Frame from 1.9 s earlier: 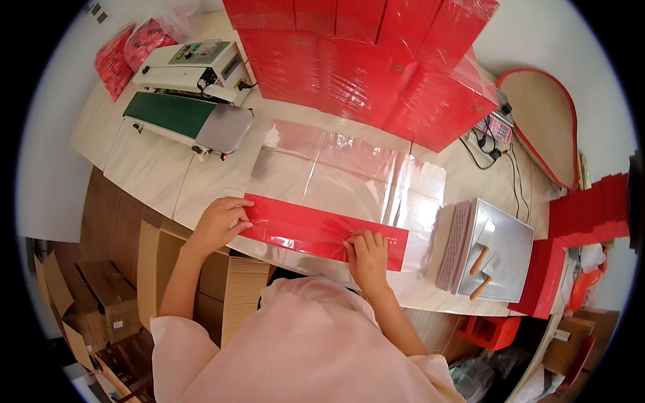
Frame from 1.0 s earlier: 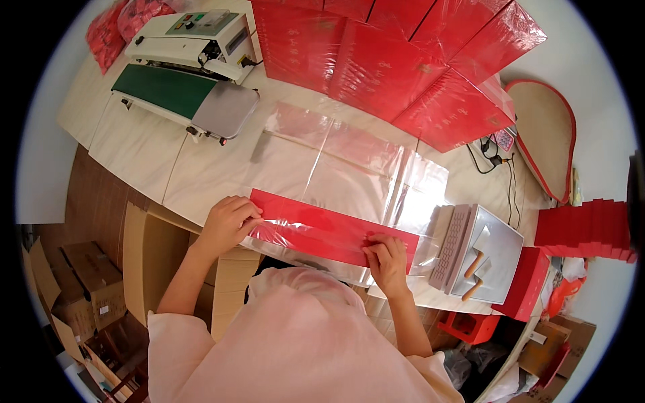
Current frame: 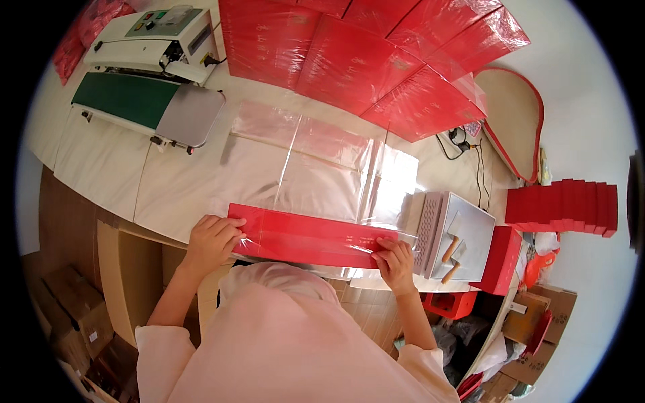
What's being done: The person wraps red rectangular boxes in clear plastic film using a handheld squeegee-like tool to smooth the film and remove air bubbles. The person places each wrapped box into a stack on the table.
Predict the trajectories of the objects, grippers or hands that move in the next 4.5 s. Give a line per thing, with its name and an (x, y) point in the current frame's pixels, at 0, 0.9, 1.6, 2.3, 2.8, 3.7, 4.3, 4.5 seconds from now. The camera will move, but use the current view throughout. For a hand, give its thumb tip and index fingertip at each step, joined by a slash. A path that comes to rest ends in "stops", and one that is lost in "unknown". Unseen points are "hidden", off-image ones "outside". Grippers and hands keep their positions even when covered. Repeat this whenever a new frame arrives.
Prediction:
right hand: (373, 255)/(380, 253) (376, 251)/(383, 251) (347, 253)/(355, 249) (351, 252)/(356, 248) (376, 256)/(386, 252) (378, 252)/(385, 252) (283, 261)/(269, 242) (279, 255)/(266, 234)

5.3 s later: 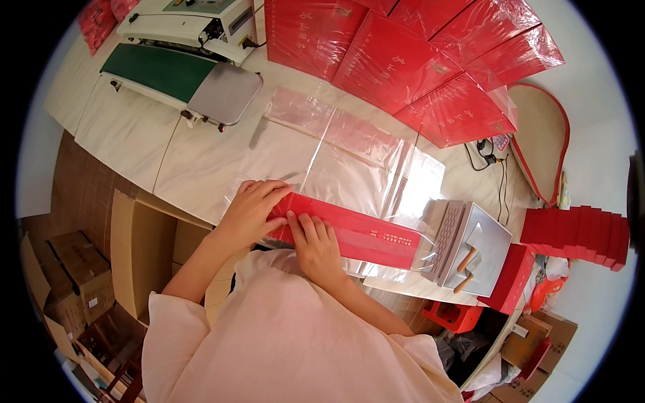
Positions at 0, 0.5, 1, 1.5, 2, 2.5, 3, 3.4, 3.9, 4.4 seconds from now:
clear plastic film sheet: (341, 234) (327, 234) (329, 232) (335, 232) (336, 229) (334, 229) (329, 231) (334, 231) stops
metal sealing tool with wooden handle: (472, 249) (472, 249) (465, 248) (324, 247) (315, 231) (318, 216) (338, 201) (308, 244) (305, 239) (302, 237)
left hand: (283, 218)/(290, 191) (278, 213)/(280, 193) (278, 210)/(280, 191) (282, 213)/(285, 195) (277, 199)/(278, 190) stops
right hand: (300, 238)/(293, 212) (409, 228)/(413, 215) (462, 254)/(464, 257) (358, 262)/(357, 249) (347, 249)/(346, 235) (351, 238)/(350, 224) (361, 231)/(362, 219) (341, 269)/(343, 255) (338, 266)/(341, 253) (337, 265)/(340, 253)

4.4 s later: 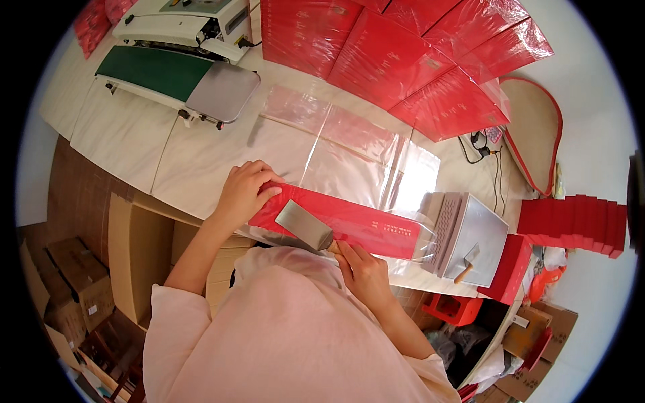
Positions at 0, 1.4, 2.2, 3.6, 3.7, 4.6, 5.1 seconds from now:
clear plastic film sheet: (336, 225) (324, 221) (324, 221) (324, 220) (326, 220) (324, 228) (320, 225)
metal sealing tool with wooden handle: (307, 227) (469, 243) stops
metal sealing tool with wooden handle: (471, 262) (471, 262) (481, 255) (367, 200) (375, 194) (395, 236) (415, 241)
left hand: (277, 192)/(278, 184) (227, 171)/(226, 152) (229, 184)/(224, 179) (242, 187)/(242, 195) (242, 188)/(242, 196) (237, 189)/(232, 200) (235, 187)/(228, 198)
right hand: (340, 257)/(343, 245) (462, 255)/(459, 256) (475, 260)/(471, 260) (384, 222)/(387, 216) (387, 223)/(390, 217) (382, 268)/(386, 275) (400, 269)/(403, 278)

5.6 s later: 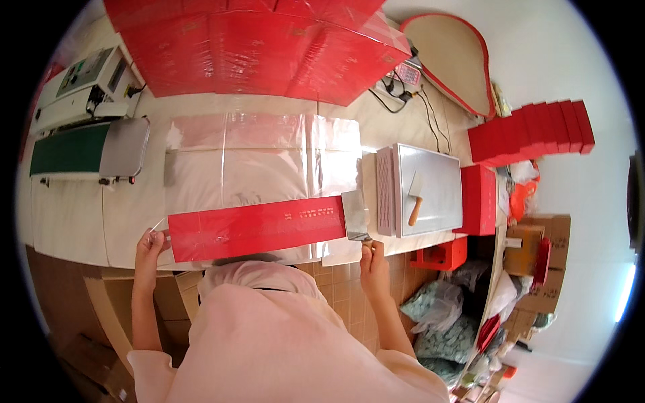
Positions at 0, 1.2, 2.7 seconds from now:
metal sealing tool with wooden handle: (356, 218) (332, 192) (210, 212)
left hand: (160, 231)/(161, 240) (160, 230)/(163, 242) (168, 232)/(175, 242)
right hand: (362, 247)/(367, 244) (361, 208)/(362, 201) (241, 221)/(241, 209)

